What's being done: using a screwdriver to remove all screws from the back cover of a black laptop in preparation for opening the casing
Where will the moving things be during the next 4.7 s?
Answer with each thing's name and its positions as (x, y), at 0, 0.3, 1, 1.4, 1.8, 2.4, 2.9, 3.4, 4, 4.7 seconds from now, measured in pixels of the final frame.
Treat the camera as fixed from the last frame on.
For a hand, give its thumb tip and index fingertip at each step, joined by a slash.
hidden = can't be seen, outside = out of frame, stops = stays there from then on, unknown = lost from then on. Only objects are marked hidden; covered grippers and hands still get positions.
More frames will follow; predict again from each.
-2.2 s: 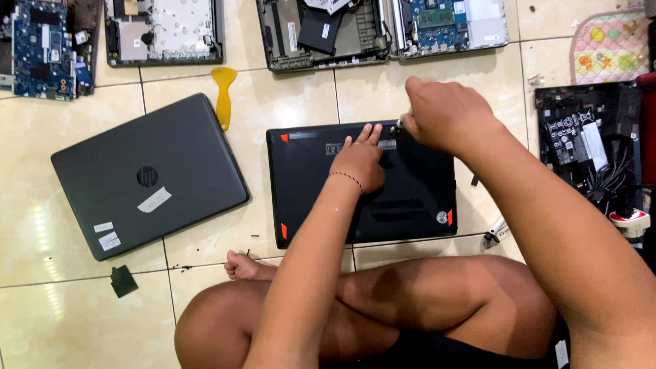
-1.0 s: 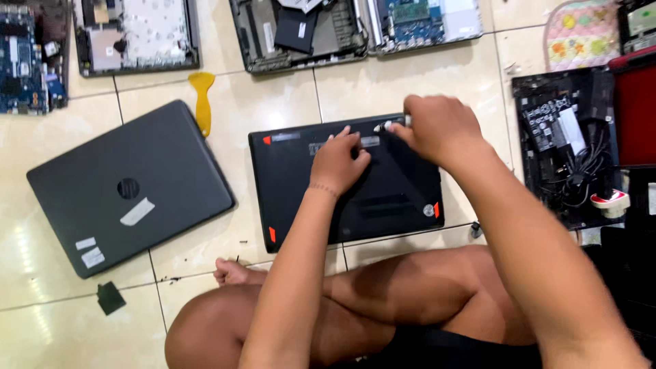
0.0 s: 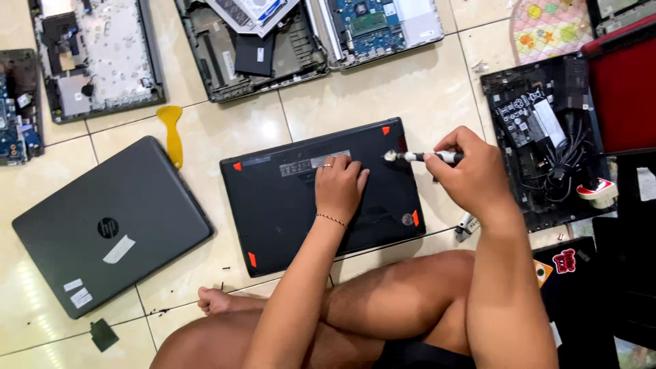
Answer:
black and silver screwdriver: (422, 157) (416, 153) (417, 161) (419, 162) (437, 117) (433, 115) (422, 115) (401, 109) (407, 107) (404, 104)
left hand: (365, 172)/(358, 167) (360, 170)/(363, 166) (362, 174)/(360, 166) (368, 178)/(369, 169) (373, 189)/(369, 155) (373, 188)/(370, 154) (374, 188)/(370, 154) (419, 139)/(399, 85) (424, 124)/(410, 54) (404, 122)/(408, 63)
right hand: (430, 159)/(438, 153) (435, 156)/(434, 146) (432, 158)/(437, 152) (430, 159)/(435, 152) (445, 116)/(453, 114) (440, 114)/(448, 113) (422, 117)/(429, 108) (408, 108)/(428, 109) (412, 98)/(425, 96) (405, 97)/(428, 102)

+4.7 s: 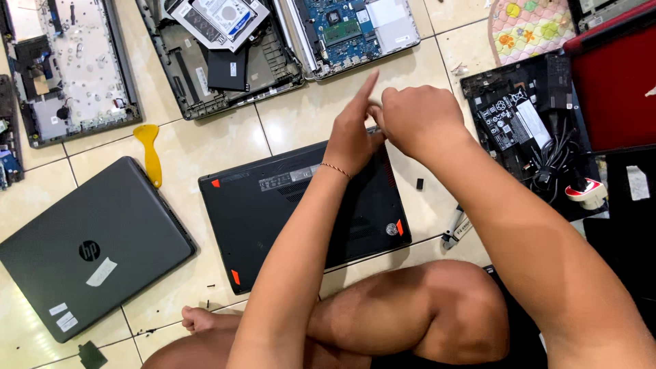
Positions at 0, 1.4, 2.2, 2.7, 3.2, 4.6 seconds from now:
black and silver screwdriver: (375, 115) (376, 129) (392, 122) (405, 113) (435, 159) (273, 353)
small dark screw: (211, 285) (211, 285) (211, 285) (211, 285) hidden outside
left hand: (379, 131)/(375, 74) (380, 166)/(368, 127) (380, 170)/(360, 128) (165, 278)/(169, 266) (218, 289)/(220, 288) (205, 368)/(209, 361)
right hand: (375, 108)/(400, 111) (386, 119)/(395, 110) (385, 133)/(400, 106) (395, 111)/(419, 106) (439, 157)/(448, 154) (285, 352)/(301, 353)

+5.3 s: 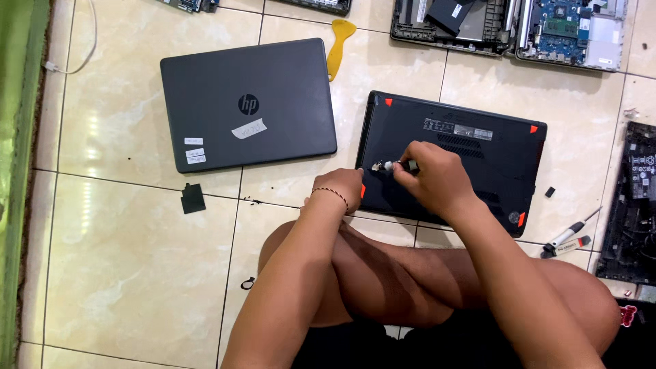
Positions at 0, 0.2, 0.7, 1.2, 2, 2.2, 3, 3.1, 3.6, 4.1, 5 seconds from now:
black and silver screwdriver: (396, 166) (393, 165) (374, 159) hidden hidden hidden (374, 150) (373, 153) (379, 162) (374, 163) (551, 262)
left hand: (356, 192)/(364, 176) (358, 192)/(363, 177) (373, 170)/(385, 140) (378, 165)/(385, 114) (378, 162)/(387, 119) (385, 174)/(383, 114) (374, 165)/(379, 109) (386, 175)/(381, 107) (264, 172)/(260, 155) (313, 233)/(317, 205) (295, 206)/(296, 202)
right hand: (399, 163)/(405, 163) (395, 164)/(401, 162) (385, 165)/(390, 154) (377, 159)/(391, 144) (378, 158)/(387, 132) (384, 158)/(396, 147) (375, 157)/(389, 145) (385, 156)/(394, 146) (381, 167)/(392, 160) (373, 164)/(388, 161) (569, 271)/(558, 275)

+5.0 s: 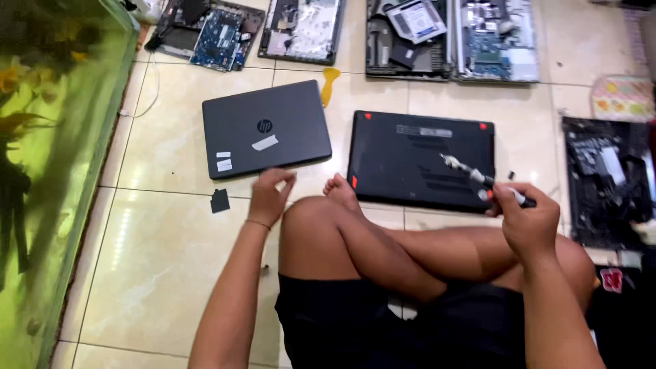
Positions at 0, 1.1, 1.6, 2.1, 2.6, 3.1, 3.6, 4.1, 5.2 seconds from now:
black and silver screwdriver: (487, 181) (472, 178) (464, 176) (455, 146) (442, 147) (443, 147) (433, 146) (436, 144) (428, 141)
left hand: (294, 179)/(295, 175) (407, 174)/(411, 167) (403, 174)/(409, 167) (407, 172)/(409, 153) (410, 189)/(411, 162) (409, 186)/(415, 162) (414, 178)/(405, 149) (426, 155)/(434, 113) (429, 147)/(430, 104)
right hand: (500, 184)/(495, 192) (483, 174)/(494, 172) (473, 173)/(484, 169) (457, 143)/(464, 140) (443, 145)/(450, 144) (443, 145)/(449, 143) (434, 147)/(440, 136) (434, 141)/(447, 137) (427, 137)/(440, 133)

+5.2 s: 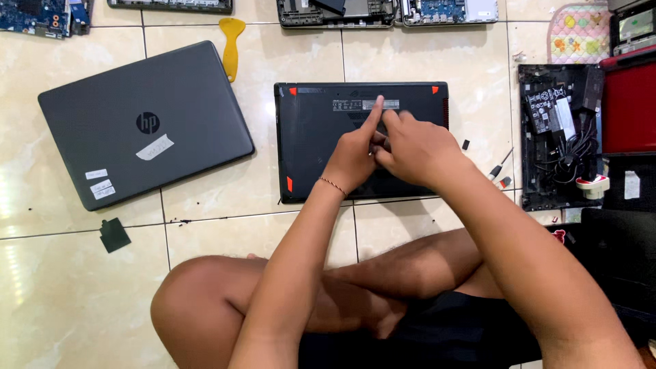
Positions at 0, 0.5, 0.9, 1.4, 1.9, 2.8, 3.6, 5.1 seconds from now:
left hand: (381, 151)/(378, 99) (388, 158)/(384, 98) (392, 157)/(380, 99) (377, 153)/(372, 103) (385, 158)/(376, 102) (360, 161)/(344, 115) (383, 146)/(385, 110) (386, 163)/(381, 108)
right hand: (377, 145)/(393, 134) (387, 142)/(404, 142) (382, 141)/(398, 140) (384, 142)/(392, 130) (387, 136)/(400, 134) (382, 149)/(397, 136) stops

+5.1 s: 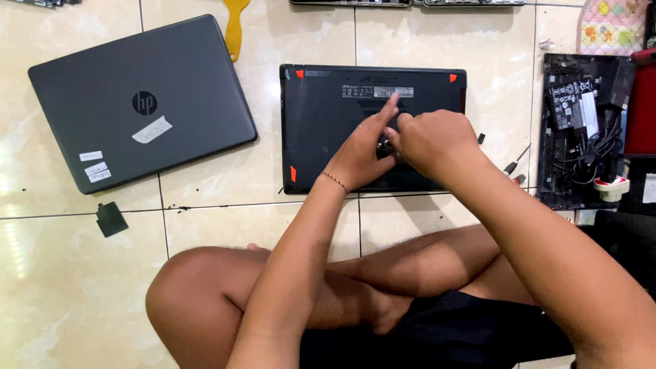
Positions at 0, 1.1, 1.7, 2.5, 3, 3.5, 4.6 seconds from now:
black and silver screwdriver: (387, 145) (380, 147) (389, 145) (442, 199) (432, 216) (432, 216) (501, 159)
left hand: (398, 154)/(397, 94) (386, 147)/(389, 103) (273, 175)/(269, 175) (345, 194)/(349, 182) (361, 198)/(357, 188) (366, 205)/(362, 194) (444, 190)/(450, 152)
right hand: (396, 134)/(413, 130) (386, 142)/(390, 109) (398, 140)/(409, 132) (446, 203)/(457, 197) (439, 221)/(452, 217) (441, 221)/(455, 216) (506, 162)/(514, 160)

